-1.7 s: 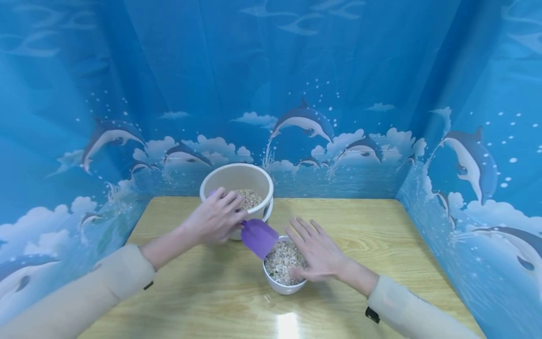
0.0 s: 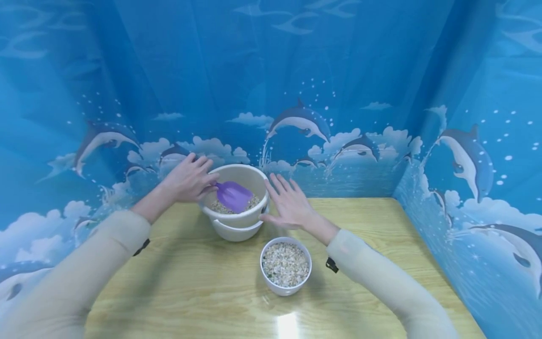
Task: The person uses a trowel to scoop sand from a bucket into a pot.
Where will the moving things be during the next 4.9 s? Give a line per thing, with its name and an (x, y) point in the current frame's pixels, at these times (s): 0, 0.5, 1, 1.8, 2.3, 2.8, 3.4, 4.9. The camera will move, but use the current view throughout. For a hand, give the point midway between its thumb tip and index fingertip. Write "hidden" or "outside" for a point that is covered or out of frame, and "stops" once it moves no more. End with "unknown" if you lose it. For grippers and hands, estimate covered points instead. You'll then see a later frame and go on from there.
purple plastic trowel: (228, 193) (225, 190) (225, 189) (234, 189) (239, 193) (238, 192) (238, 193) (242, 200)
left hand: (214, 185) (214, 179) (215, 180) (224, 180) (232, 184) (231, 182) (232, 182) (236, 193)

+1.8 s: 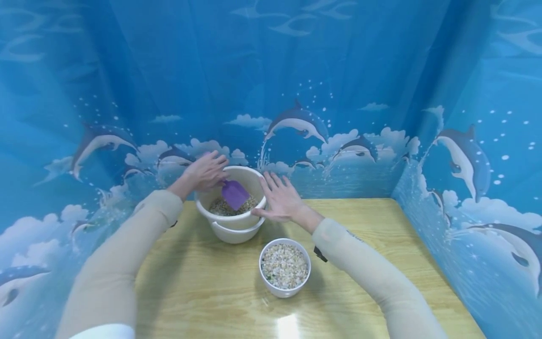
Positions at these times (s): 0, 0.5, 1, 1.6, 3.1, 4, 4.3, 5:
purple plastic trowel: (232, 191) (238, 195) (237, 194) (237, 195) (241, 202) (240, 204) stops
left hand: (223, 182) (230, 186) (230, 183) (230, 184) (235, 195) (233, 197) (234, 199) (234, 202)

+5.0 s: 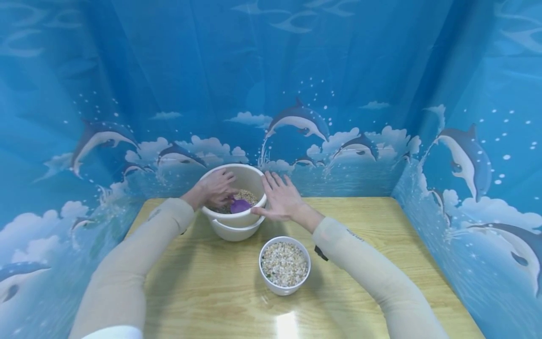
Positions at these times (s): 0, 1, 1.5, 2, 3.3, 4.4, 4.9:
purple plastic trowel: (238, 204) (237, 203) (236, 200) (235, 197) (228, 192) (226, 195) (225, 198)
left hand: (234, 200) (233, 197) (232, 193) (228, 190) (219, 187) (215, 191) (214, 193)

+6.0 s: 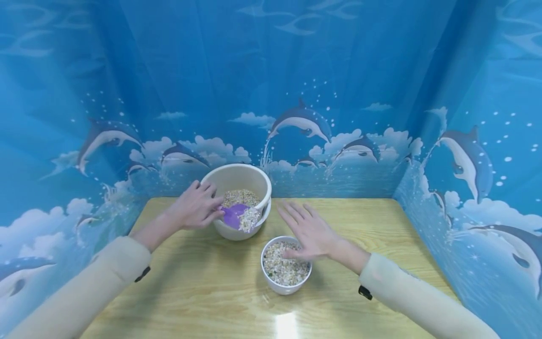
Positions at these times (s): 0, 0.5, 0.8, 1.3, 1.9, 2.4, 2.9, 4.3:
purple plastic trowel: (232, 215) (239, 226) (242, 232) (245, 240) (247, 245) (249, 245) (252, 244) (256, 246)
left hand: (221, 211) (227, 220) (229, 227) (231, 234) (233, 240) (235, 239) (238, 238) (245, 238)
right hand: (280, 231) (283, 242) (283, 247) (288, 252) stops

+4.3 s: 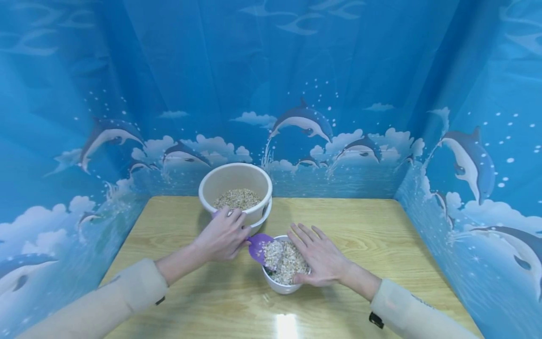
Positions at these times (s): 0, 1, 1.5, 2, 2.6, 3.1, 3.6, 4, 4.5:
purple plastic trowel: (257, 245) (258, 244) (258, 243) (257, 243) (257, 242) (256, 240) (256, 237) (255, 234) (254, 230)
left hand: (246, 237) (247, 235) (247, 234) (245, 234) (244, 231) (243, 229) (242, 226) (242, 225) (239, 222)

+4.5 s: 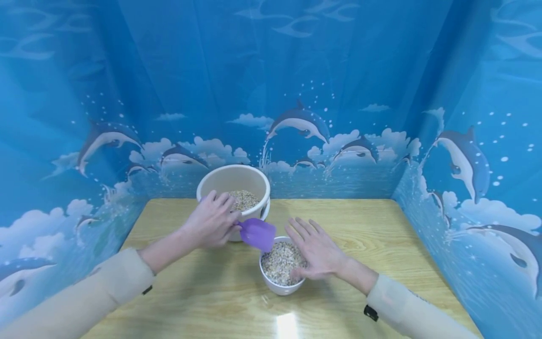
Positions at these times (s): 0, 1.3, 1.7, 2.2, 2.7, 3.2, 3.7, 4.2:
purple plastic trowel: (252, 231) (236, 201) (230, 195) (232, 194) (235, 195) (237, 197) (235, 200) (234, 201)
left hand: (236, 223) (220, 199) (214, 193) (216, 192) (222, 191) (225, 192) stops
right hand: (286, 248) (269, 208) (265, 200) (261, 194) stops

